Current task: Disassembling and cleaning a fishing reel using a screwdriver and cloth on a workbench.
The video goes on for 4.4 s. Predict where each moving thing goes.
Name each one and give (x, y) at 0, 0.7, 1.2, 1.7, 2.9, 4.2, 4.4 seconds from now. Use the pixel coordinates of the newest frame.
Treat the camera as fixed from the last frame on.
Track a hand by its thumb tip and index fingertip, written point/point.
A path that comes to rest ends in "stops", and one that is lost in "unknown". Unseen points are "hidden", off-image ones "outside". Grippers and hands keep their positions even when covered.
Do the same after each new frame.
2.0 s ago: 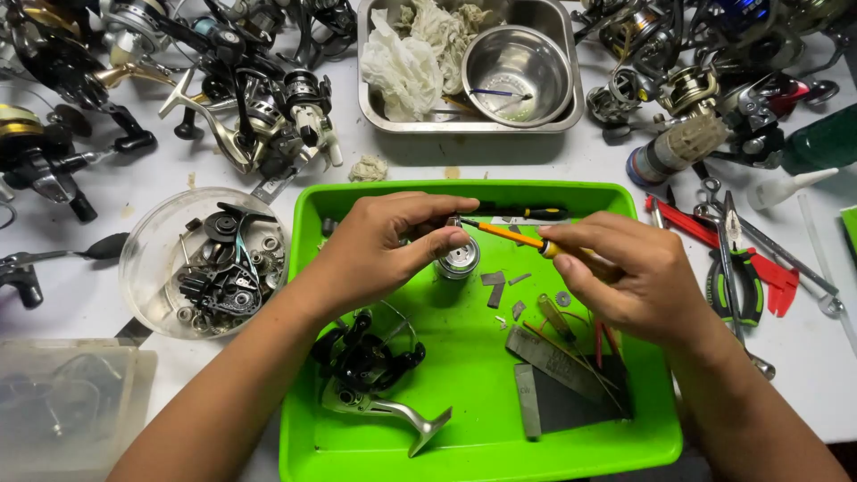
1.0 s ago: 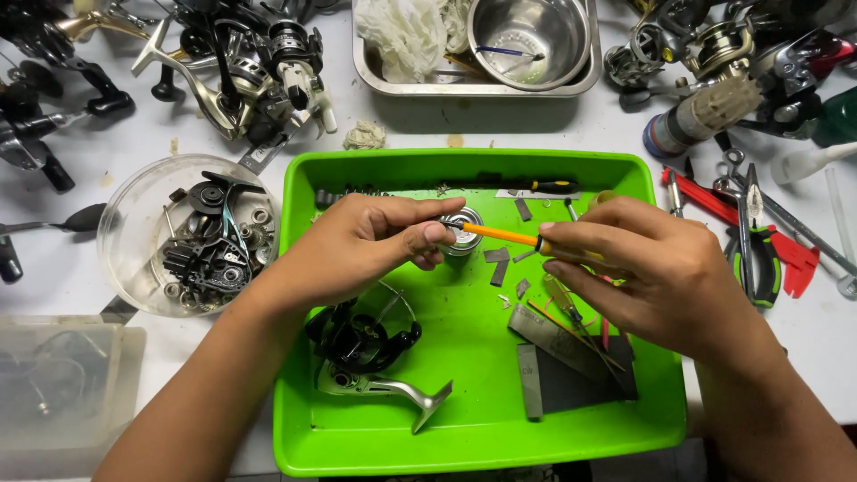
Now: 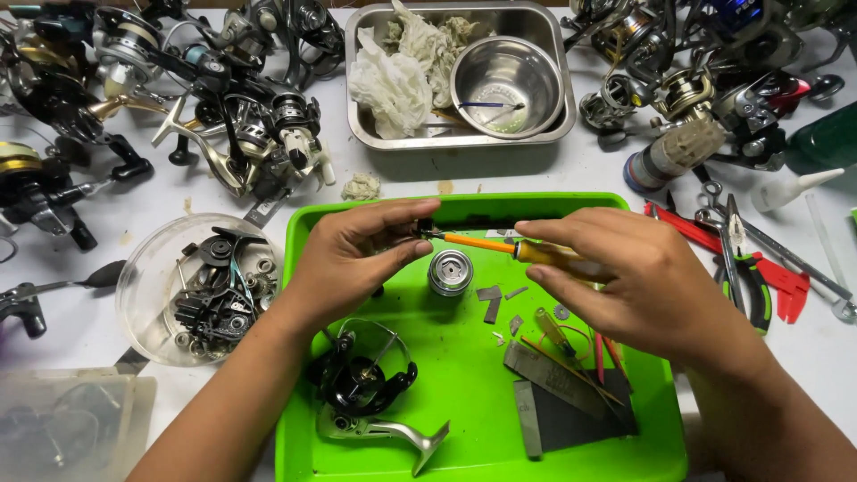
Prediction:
small round roller clutch bearing: (422, 230) (423, 223) (425, 226) (426, 226) (426, 233) (431, 252) (432, 253)
left hand: (429, 250)/(433, 207) (423, 246)/(430, 197) (426, 250)/(432, 195) (426, 250)/(433, 202) (429, 257)/(437, 210) (438, 278)/(441, 231) (437, 279)/(441, 232)
right hand: (531, 279)/(521, 231) (532, 258)/(523, 223) (533, 258)/(524, 224) (536, 258)/(529, 226) (536, 259)/(518, 241) (536, 264)/(519, 228) (531, 276)/(520, 232)

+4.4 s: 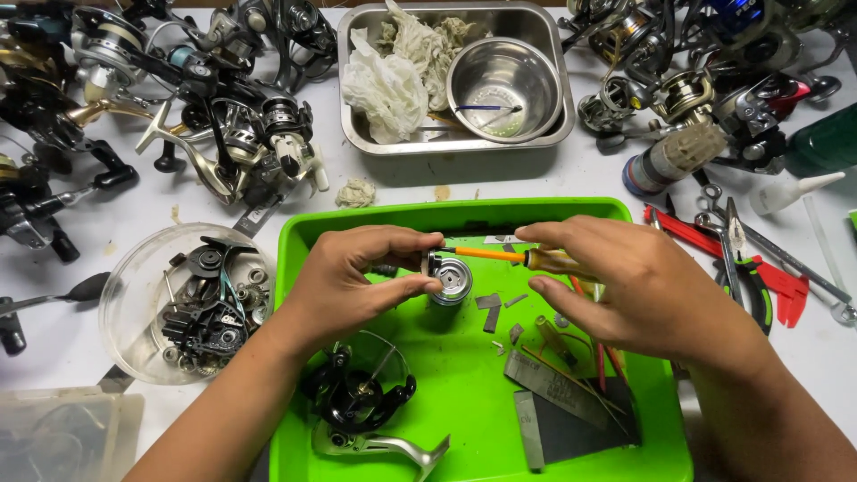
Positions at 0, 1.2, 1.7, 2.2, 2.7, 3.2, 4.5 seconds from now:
yellow-orange screwdriver: (533, 258) (534, 272) (526, 276) (516, 298) (489, 319) (479, 311) (552, 324)
small round roller clutch bearing: (430, 264) (439, 278) (438, 283) (437, 310) (436, 321) (433, 321) (432, 305)
left hand: (436, 291)/(439, 242) (445, 304)/(452, 265) (444, 308)/(452, 269) (442, 343)/(451, 301) (439, 351)/(443, 319) (437, 351)/(438, 318) (441, 332)/(439, 301)
right hand: (532, 287)/(521, 243) (529, 288)/(513, 259) (529, 291)/(513, 269) (513, 302)/(518, 298) (500, 321)/(510, 321) (504, 316)/(489, 309) (516, 332)/(489, 316)

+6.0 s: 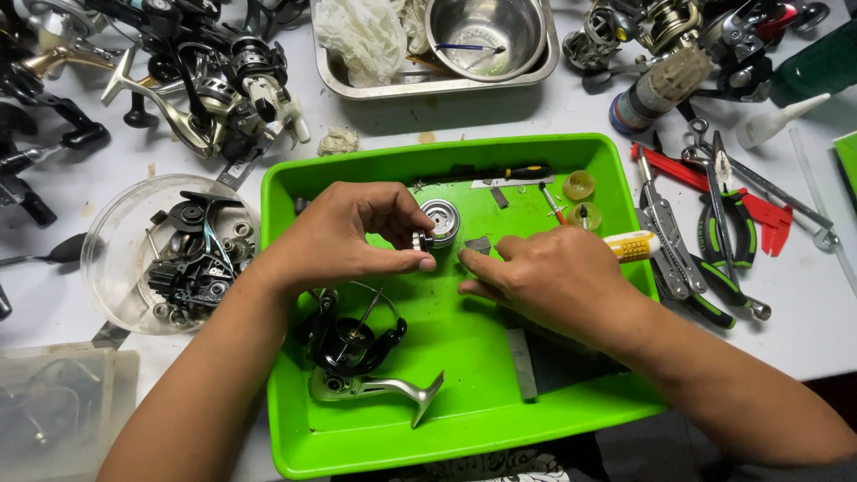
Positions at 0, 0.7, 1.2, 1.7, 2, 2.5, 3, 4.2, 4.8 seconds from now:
yellow-orange screwdriver: (609, 250) (538, 219) (453, 237) (453, 230) (452, 232) (451, 231) (452, 233) (509, 226) (550, 223)
small round roller clutch bearing: (420, 241) (414, 209) (411, 215) (417, 223) (417, 225) (418, 226) (419, 230) (420, 228) (420, 245)
left hand: (426, 266)/(430, 225) (419, 239)/(421, 193) (417, 239)/(418, 197) (427, 248)/(424, 212) (429, 251)/(426, 215) (429, 251)/(426, 217) (430, 251)/(426, 221) (428, 254)/(423, 218) (429, 274)/(422, 240)
right hand: (470, 278)/(471, 254) (534, 211)/(504, 167) (465, 235)/(464, 237) (475, 227)/(467, 231) (475, 226)/(464, 233) (474, 230)/(461, 233) (469, 233)/(457, 230) (497, 225)/(462, 231) (462, 247)/(459, 241)

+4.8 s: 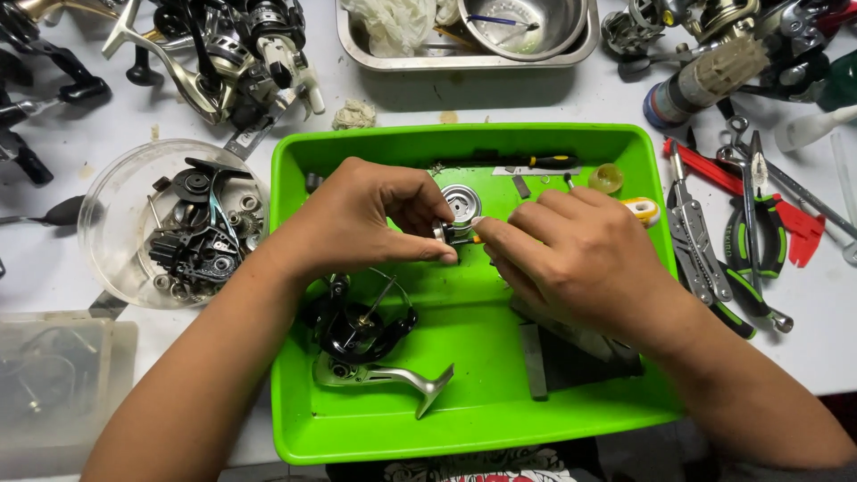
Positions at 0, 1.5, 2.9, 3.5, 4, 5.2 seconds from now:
yellow-orange screwdriver: (589, 218) (709, 177) (717, 202) stops
small round roller clutch bearing: (443, 232) (443, 221) (406, 155) (413, 162) (453, 201) (444, 198)
small round bearing cover: hidden hidden (406, 151) (412, 160) (456, 200) (492, 164)
silver reel spool: (459, 209) (459, 209) (470, 225) (473, 372) (483, 370) (483, 370)
left hand: (452, 263)/(446, 227) (445, 255)/(442, 210) (419, 184)/(403, 143) (426, 189)/(414, 147) (459, 235)/(473, 160) (446, 226)/(468, 165)
right hand: (489, 237)/(486, 230) (693, 186)/(693, 157) (475, 247)/(441, 207) (489, 388)/(444, 355) (495, 233)/(495, 212) (506, 173)/(494, 166)

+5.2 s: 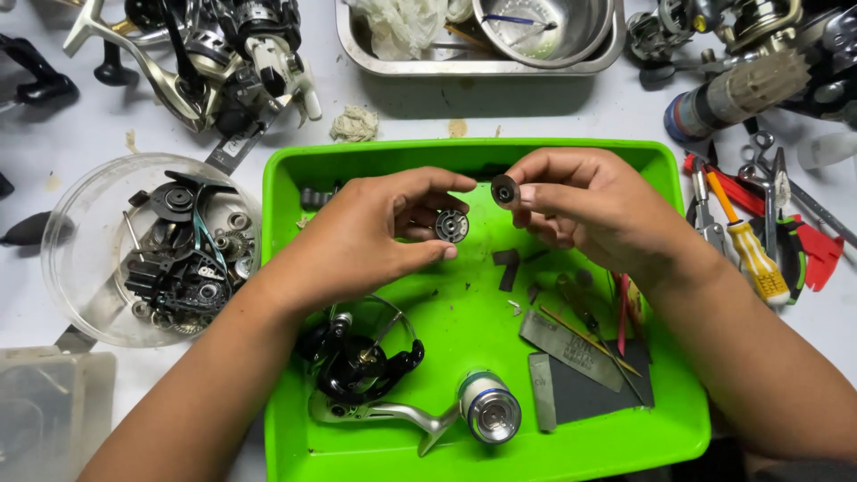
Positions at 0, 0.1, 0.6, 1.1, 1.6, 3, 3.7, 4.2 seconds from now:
small round bearing cover: (505, 191) (512, 187) (511, 187) (485, 239) (474, 253) (478, 235) stops
thin yellow wooden stick: (589, 343) (589, 343) (589, 343) (589, 343) (589, 343) (589, 343) (589, 343) (576, 332)
left hand: (453, 256)/(478, 189) (455, 256)/(474, 196) (456, 248)/(471, 185) (448, 246)/(468, 186) (444, 246)/(466, 190) (441, 240)/(464, 170) (453, 241)/(463, 190) (456, 248)/(465, 197)
right hand: (519, 200)/(506, 190) (530, 195)/(513, 187) (524, 187)/(515, 193) (489, 234)/(489, 243) (484, 247)/(475, 239) (632, 246)/(625, 192) (618, 355)/(620, 342) (579, 330)/(604, 358)

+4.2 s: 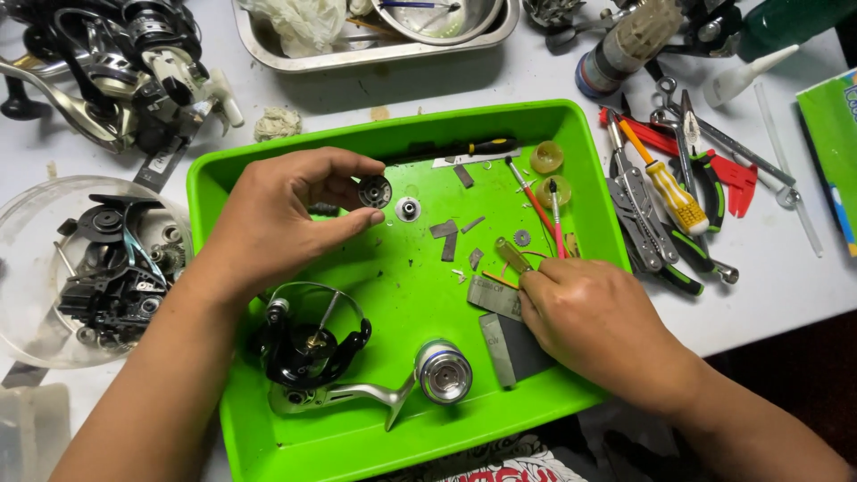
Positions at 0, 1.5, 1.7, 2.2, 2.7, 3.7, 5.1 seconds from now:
small round roller clutch bearing: (374, 191) (367, 199) (367, 200) (372, 202) (370, 202) (370, 198) (366, 219)
thin yellow wooden stick: (516, 287) (448, 130) (445, 134) (445, 129) (451, 147) (450, 180) (542, 84)
left hand: (381, 221)/(382, 171) (381, 228)/(382, 149) (382, 228)/(383, 151) (383, 234)/(389, 155) (384, 232)/(388, 152) (384, 225)/(388, 176) (372, 243)/(376, 202)
right hand: (519, 285)/(546, 306) (433, 152)/(451, 125) (432, 154)/(450, 130) (443, 144)/(453, 130) (442, 164)/(453, 144) (424, 195)/(458, 180) (512, 133)/(533, 92)

